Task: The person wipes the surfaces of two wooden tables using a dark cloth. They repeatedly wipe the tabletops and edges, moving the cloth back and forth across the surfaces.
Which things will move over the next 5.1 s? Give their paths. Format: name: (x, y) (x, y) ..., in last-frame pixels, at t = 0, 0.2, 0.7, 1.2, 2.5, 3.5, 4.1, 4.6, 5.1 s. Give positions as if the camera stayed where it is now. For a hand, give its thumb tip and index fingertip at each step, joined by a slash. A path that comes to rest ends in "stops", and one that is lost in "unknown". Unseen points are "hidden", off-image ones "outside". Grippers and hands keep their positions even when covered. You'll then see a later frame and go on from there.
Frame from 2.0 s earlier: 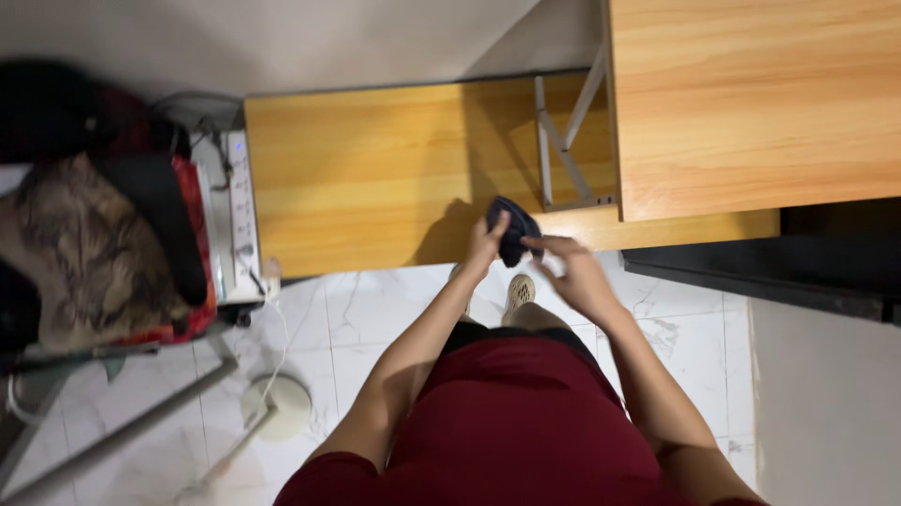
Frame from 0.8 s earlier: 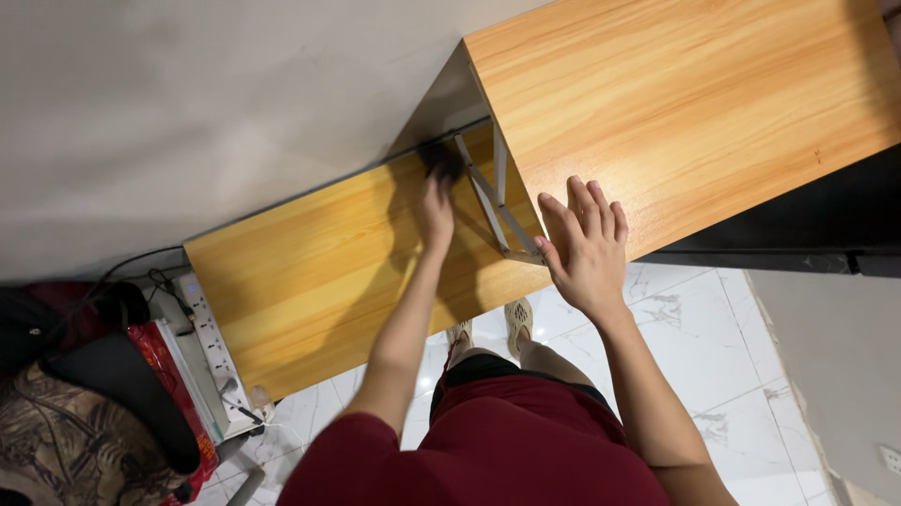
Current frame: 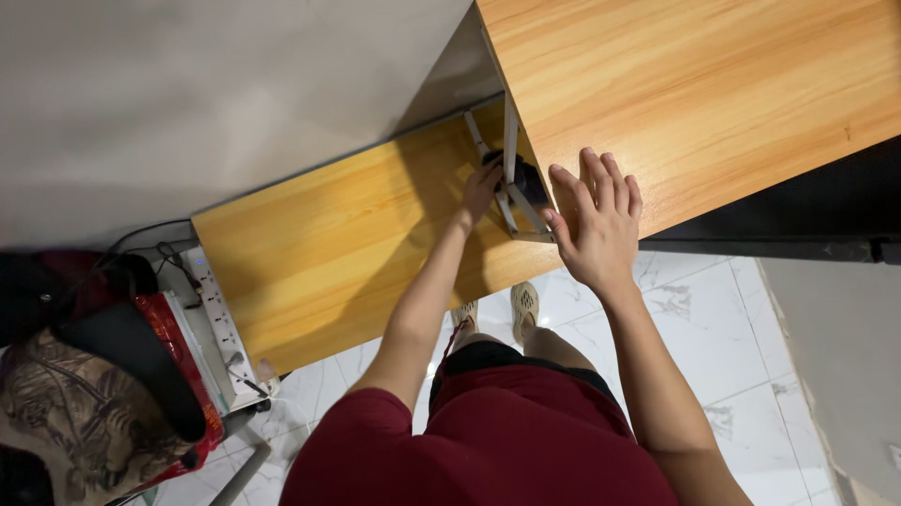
dark navy cloth: (515, 174) (510, 166) (496, 193) (611, 271) (884, 84) (720, 141) (889, 139) (704, 181) (691, 198)
small wooden folding table: (704, 82) (704, 82) (704, 82) (704, 82) (698, 94) (542, 150) (526, 157) stops
left hand: (499, 168)/(506, 162) (486, 150)/(496, 148) (486, 196)/(487, 191) (600, 317)/(620, 274) (572, 217)/(535, 208) (382, 261)/(367, 244) (530, 258)/(482, 233) (776, 170)/(749, 127) (765, 159)/(742, 124)
right hand: (545, 211)/(556, 171) (547, 215)/(558, 175) (562, 222)/(568, 185) (636, 285)/(628, 239) outside (781, 97)/(742, 103) outside (724, 188)/(681, 179) (695, 197)/(665, 187)

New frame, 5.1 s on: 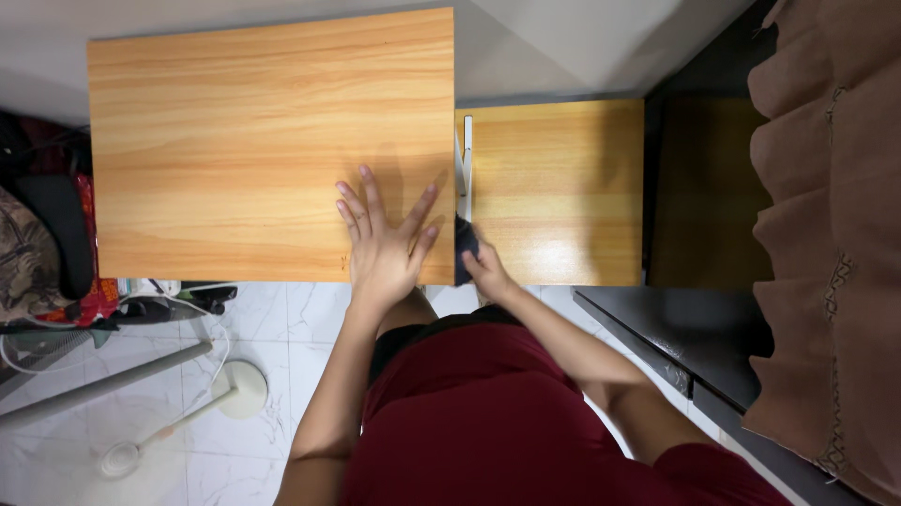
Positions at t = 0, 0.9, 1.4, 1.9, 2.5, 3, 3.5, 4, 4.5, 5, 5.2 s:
dark navy cloth: (465, 249) (481, 192) (468, 176) (469, 176) (480, 186) (469, 181) (470, 166) (469, 190) (471, 257) (395, 234) (293, 244)
left hand: (437, 227)/(431, 187) (433, 227)/(432, 191) (431, 227)/(433, 191) (432, 230)/(438, 195) (432, 232)/(436, 194) (426, 233)/(431, 195) (421, 227)/(423, 189) (417, 223)/(420, 185) (378, 235)/(346, 181) (146, 266)/(133, 243) (133, 247)/(117, 228)
right hand: (461, 248)/(450, 229) (488, 189)/(484, 179) (464, 193)/(458, 173) (458, 190)/(458, 166) (484, 192)/(482, 171) (467, 162)/(455, 151) (468, 172)/(463, 166) (463, 202)/(457, 185) (489, 235)/(479, 232) (387, 255)/(397, 228) (282, 274)/(265, 241)

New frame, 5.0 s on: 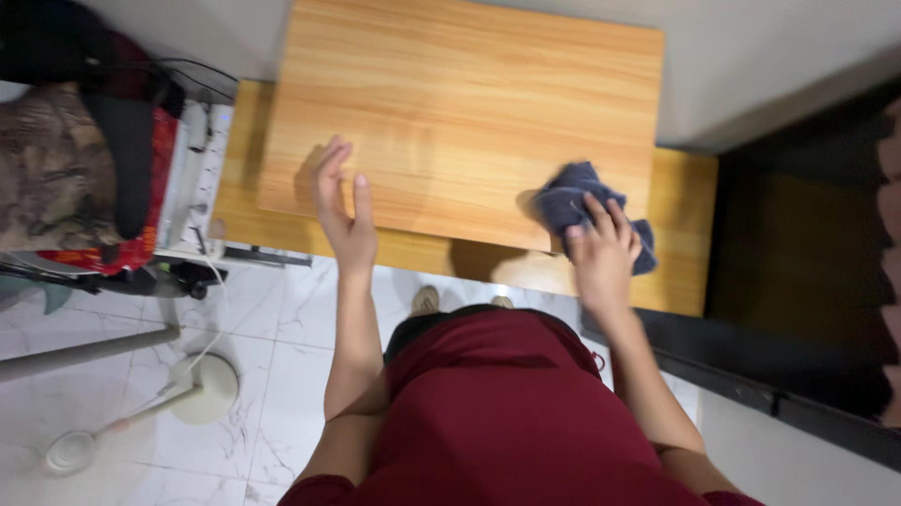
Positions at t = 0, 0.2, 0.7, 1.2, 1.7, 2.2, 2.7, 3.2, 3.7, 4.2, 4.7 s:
dark navy cloth: (588, 211) (481, 199) (574, 174) (608, 70) (403, 151) (469, 167) (672, 198) (697, 209) (663, 197) (562, 190) (552, 181)
small wooden folding table: (462, 124) (462, 124) (462, 124) (462, 124) (462, 124) (462, 124) (500, 126) (524, 137) (478, 147) (389, 145) (381, 129)
left hand: (359, 177)/(349, 151) (315, 159)/(303, 134) (315, 147)/(289, 115) (325, 168)/(326, 118) (321, 151)/(302, 117) (323, 144)/(306, 122) (323, 147)/(302, 123) (344, 162)/(332, 146) (279, 162)/(272, 160) (186, 154)/(182, 158) (182, 133)/(177, 138)
right hand: (578, 229)/(585, 207) (452, 227)/(452, 190) (522, 180)/(547, 145) (576, 73)/(590, 44) (400, 191)/(392, 151) (458, 207)/(458, 178) (656, 232)/(680, 208) (699, 183)/(671, 185) (640, 190)/(635, 200) (540, 182)/(538, 185) (532, 174)/(530, 179)

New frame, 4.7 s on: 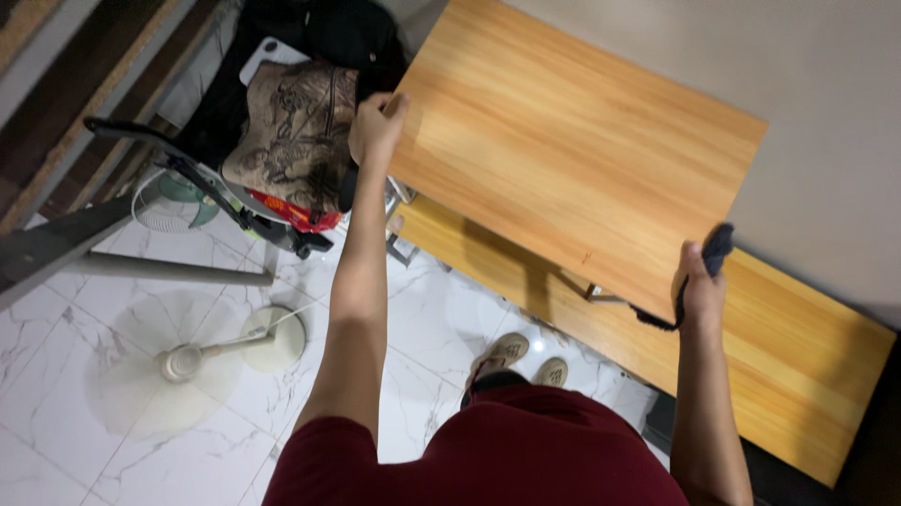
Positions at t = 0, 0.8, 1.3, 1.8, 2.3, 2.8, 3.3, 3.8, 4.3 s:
dark navy cloth: (711, 260) (765, 311) (661, 324) (714, 319) (828, 363) (729, 261) (689, 237) (852, 358) (803, 419)
small wooden folding table: (570, 152) (562, 126) stops
left hand: (407, 95)/(395, 97) (565, 310)/(568, 293) (588, 346)/(592, 330) (627, 346)/(615, 297) (637, 360)/(622, 291) (640, 360)/(629, 291) (640, 353)/(627, 287) (634, 344)/(625, 277) (637, 332)/(628, 267)
right hand: (694, 245)/(684, 248) (741, 312)/(745, 313) (637, 344)/(645, 319) (691, 322)/(714, 303) (787, 330)/(808, 327) (710, 273)/(716, 252) (665, 243)/(670, 223) (810, 371)/(833, 351) (770, 442)/(789, 412)

